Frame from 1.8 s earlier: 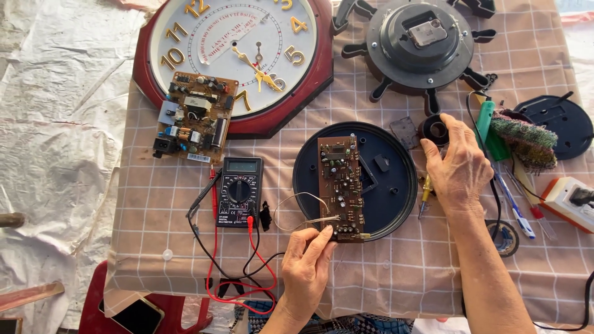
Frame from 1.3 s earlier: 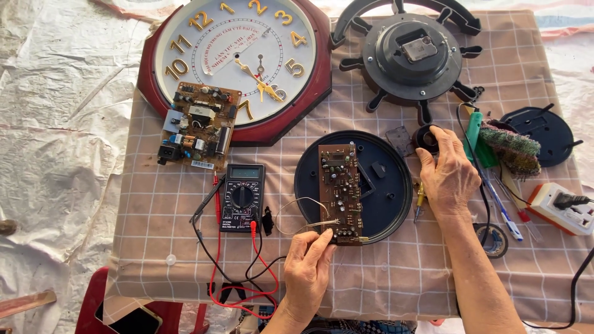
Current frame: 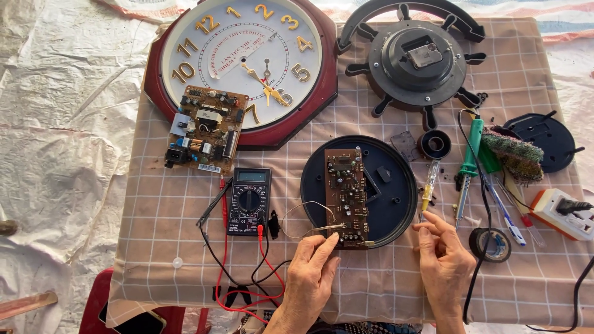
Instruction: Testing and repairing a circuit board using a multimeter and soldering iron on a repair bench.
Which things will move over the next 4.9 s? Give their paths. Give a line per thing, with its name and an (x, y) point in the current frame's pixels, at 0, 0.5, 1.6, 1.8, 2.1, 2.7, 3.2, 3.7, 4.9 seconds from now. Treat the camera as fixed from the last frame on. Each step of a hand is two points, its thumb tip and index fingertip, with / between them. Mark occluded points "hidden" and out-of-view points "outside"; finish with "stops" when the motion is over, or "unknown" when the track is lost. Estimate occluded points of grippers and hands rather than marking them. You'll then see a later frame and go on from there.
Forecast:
left hand: (337, 258)/(334, 233) (338, 258)/(335, 234) (330, 225)/(324, 222) (333, 223)/(323, 229) (335, 224)/(326, 230) (341, 225)/(329, 232) (338, 222)/(328, 225) (341, 227)/(331, 228) (344, 226)/(335, 231)
right hand: (424, 228)/(425, 213) (423, 229)/(422, 215) (412, 244)/(414, 233) (375, 255)/(381, 237) (368, 249)/(370, 234) stops

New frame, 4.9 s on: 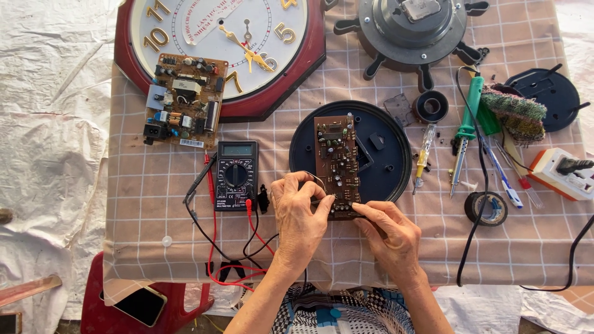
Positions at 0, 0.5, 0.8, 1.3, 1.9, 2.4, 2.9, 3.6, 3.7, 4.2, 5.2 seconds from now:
left hand: (333, 196)/(324, 202) (308, 209)/(306, 203) (303, 223)/(303, 220) (290, 240)/(294, 244) (313, 186)/(307, 173) (315, 188)/(309, 188) (316, 193)/(309, 193) (316, 191)/(313, 192) (316, 193)/(312, 195) (319, 191)/(319, 190) (316, 196)/(315, 190)
right hand: (356, 218)/(356, 205) (373, 219)/(372, 206) (391, 218)/(375, 208) (394, 214)/(380, 206) (363, 221)/(363, 205) (356, 222)/(355, 208) stops

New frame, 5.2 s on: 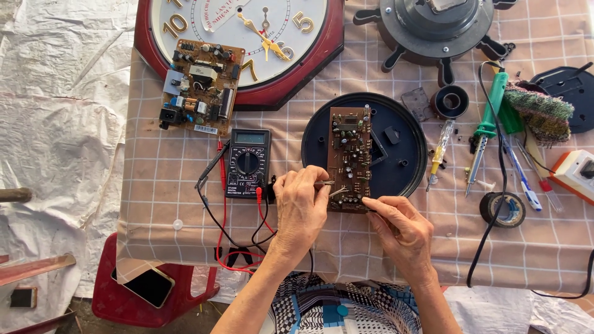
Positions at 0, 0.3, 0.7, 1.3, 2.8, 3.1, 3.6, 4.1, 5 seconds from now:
yellow and clear tester screwdriver: (440, 152) (440, 152) (440, 152) (440, 152) (427, 190) (414, 196) (406, 193) stops
left hand: (327, 188)/(326, 181) (325, 183)/(324, 186) (325, 185)/(324, 182) (336, 198)/(333, 197) (344, 211)/(345, 194) (345, 207)/(343, 189) stops
right hand: (370, 213)/(366, 201) (370, 212)/(367, 201) (372, 214)/(367, 202) (370, 214)/(365, 203) (403, 190)/(417, 184) (382, 190)/(401, 185) (375, 187)/(393, 182) stops

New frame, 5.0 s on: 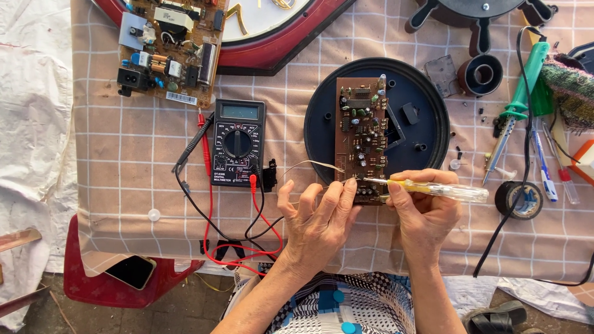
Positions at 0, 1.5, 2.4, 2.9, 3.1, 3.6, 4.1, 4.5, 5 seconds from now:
long brown circuit board with green underside: (361, 139) (360, 141) (359, 142) (359, 142) (358, 142) (363, 146) (375, 143) (315, 104) (247, 104)
yellow and clear tester screwdriver: (429, 188) (422, 193) (424, 178) (423, 179) (417, 185) (513, 220) (504, 223) (500, 221) (478, 200)
left hand: (355, 203)/(355, 182) (354, 204)/(354, 183) (353, 204)/(353, 184) (352, 204)/(352, 185) (351, 204)/(351, 184) (364, 204)/(364, 187) (367, 199)/(365, 174) (272, 127)/(270, 110) (169, 144)/(190, 146)
right hand: (391, 180)/(412, 177) (383, 182)/(401, 181) (382, 171)/(402, 170) (382, 170)/(401, 170) (375, 173)/(395, 172) (472, 208)/(484, 211) (465, 209)/(471, 211) (461, 209)/(469, 209) (447, 198)/(472, 177)

